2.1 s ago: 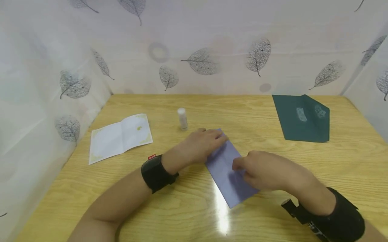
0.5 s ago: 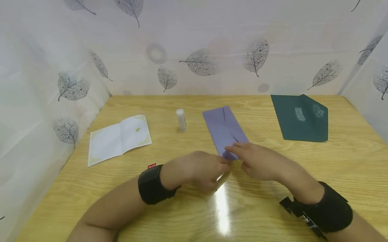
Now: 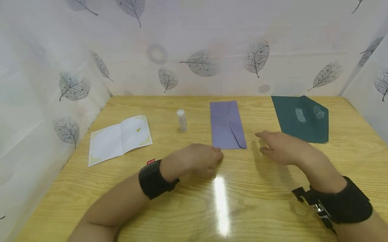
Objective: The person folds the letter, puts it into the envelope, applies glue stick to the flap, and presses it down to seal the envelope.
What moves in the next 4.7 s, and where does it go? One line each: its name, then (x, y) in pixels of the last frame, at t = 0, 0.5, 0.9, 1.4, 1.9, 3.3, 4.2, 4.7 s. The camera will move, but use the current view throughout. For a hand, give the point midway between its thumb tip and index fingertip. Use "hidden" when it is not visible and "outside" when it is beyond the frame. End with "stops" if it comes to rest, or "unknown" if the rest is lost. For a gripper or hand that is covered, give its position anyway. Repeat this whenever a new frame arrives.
purple envelope: (227, 125) (221, 117) stops
dark green envelope: (302, 120) (302, 121) (300, 136) (286, 156) (279, 165) (261, 199) (251, 201) (239, 200)
white letter paper: (121, 140) (121, 140) (121, 140) (121, 140) (121, 140) (133, 137) (133, 134) (132, 134)
left hand: (217, 165) (215, 156) (214, 155) (215, 149) (176, 108) (146, 122) (148, 114) (155, 105)
right hand: (257, 142) (267, 140) (254, 152) (237, 176) (233, 193) (234, 186) (235, 187) (229, 198)

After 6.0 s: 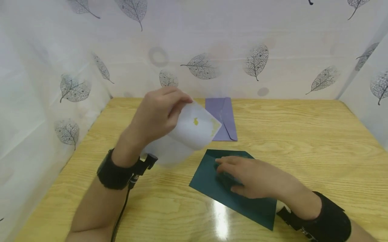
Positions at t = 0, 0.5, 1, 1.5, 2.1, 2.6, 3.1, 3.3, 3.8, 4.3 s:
dark green envelope: (239, 194) (252, 207) stops
white letter paper: (181, 135) (204, 140) (212, 141) (224, 171) (223, 176) (217, 176) (222, 180) (219, 185) (228, 155) (234, 139)
left hand: (187, 101) (196, 101) (189, 88) (203, 117) (219, 151) (220, 155) (223, 162) (225, 165) (220, 138) (216, 123)
right hand: (225, 178) (235, 137) (230, 144) (236, 150) (241, 153) (235, 149) unknown

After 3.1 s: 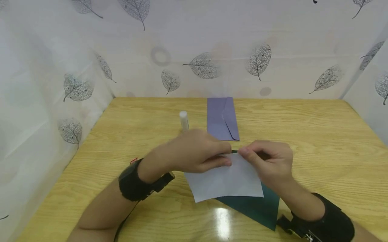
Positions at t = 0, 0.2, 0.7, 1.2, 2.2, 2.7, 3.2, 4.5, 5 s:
dark green envelope: (252, 205) (252, 205) (252, 205) (252, 205) (242, 186) (242, 185) (245, 184) (248, 179) (246, 176)
white letter paper: (224, 179) (221, 184) (231, 154) (237, 139) (260, 122) (255, 123) (244, 134) (250, 152) (243, 159)
left hand: (225, 162) (228, 164) (222, 137) (219, 122) (219, 171) (215, 178) (213, 178) (219, 170) (219, 170)

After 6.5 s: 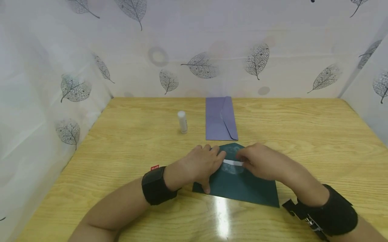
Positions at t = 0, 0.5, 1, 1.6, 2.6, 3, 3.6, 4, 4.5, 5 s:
white glue stick: (182, 124) (182, 124) (182, 124) (186, 124) (239, 144) (242, 152) (242, 145) (239, 148) (247, 137) (250, 133)
translucent glue stick cap: (181, 114) (181, 114) hidden hidden (222, 139) (224, 147) (210, 127) (201, 115) hidden hidden
left hand: (215, 176) (212, 142) (189, 109) (185, 121) (234, 143) (230, 155) (198, 122) (207, 118) (195, 131) (194, 134)
right hand: (239, 163) (239, 157) (240, 148) (240, 148) (235, 145) (231, 154) (235, 144) (233, 146) (244, 136) (246, 132)

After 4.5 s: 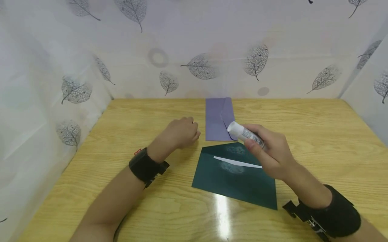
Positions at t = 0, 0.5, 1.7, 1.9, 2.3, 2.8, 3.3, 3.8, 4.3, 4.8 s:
white glue stick: (246, 136) (249, 133) (263, 135) (262, 136) (256, 131) (256, 132) (251, 127) (251, 131) (246, 126) (250, 125)
left hand: (195, 132) (194, 135) (243, 152) (245, 153) (245, 151) (245, 150) (243, 148) (242, 152) (242, 149) (237, 150)
right hand: (243, 136) (246, 132) (252, 132) (256, 131) (251, 135) (253, 131) (250, 127) (245, 133) (246, 128) (248, 125)

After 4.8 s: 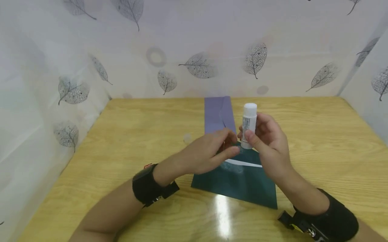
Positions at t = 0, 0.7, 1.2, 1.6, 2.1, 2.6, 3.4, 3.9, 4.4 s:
white glue stick: (249, 126) (235, 148) (230, 162) (229, 164) (236, 164) (242, 163) (232, 163) (231, 164) (239, 163)
left hand: (236, 150) (207, 169) (208, 178) stops
right hand: (247, 125) (229, 151) (225, 166) (225, 168) (232, 170) (239, 170) (228, 169) (227, 170) (236, 171)

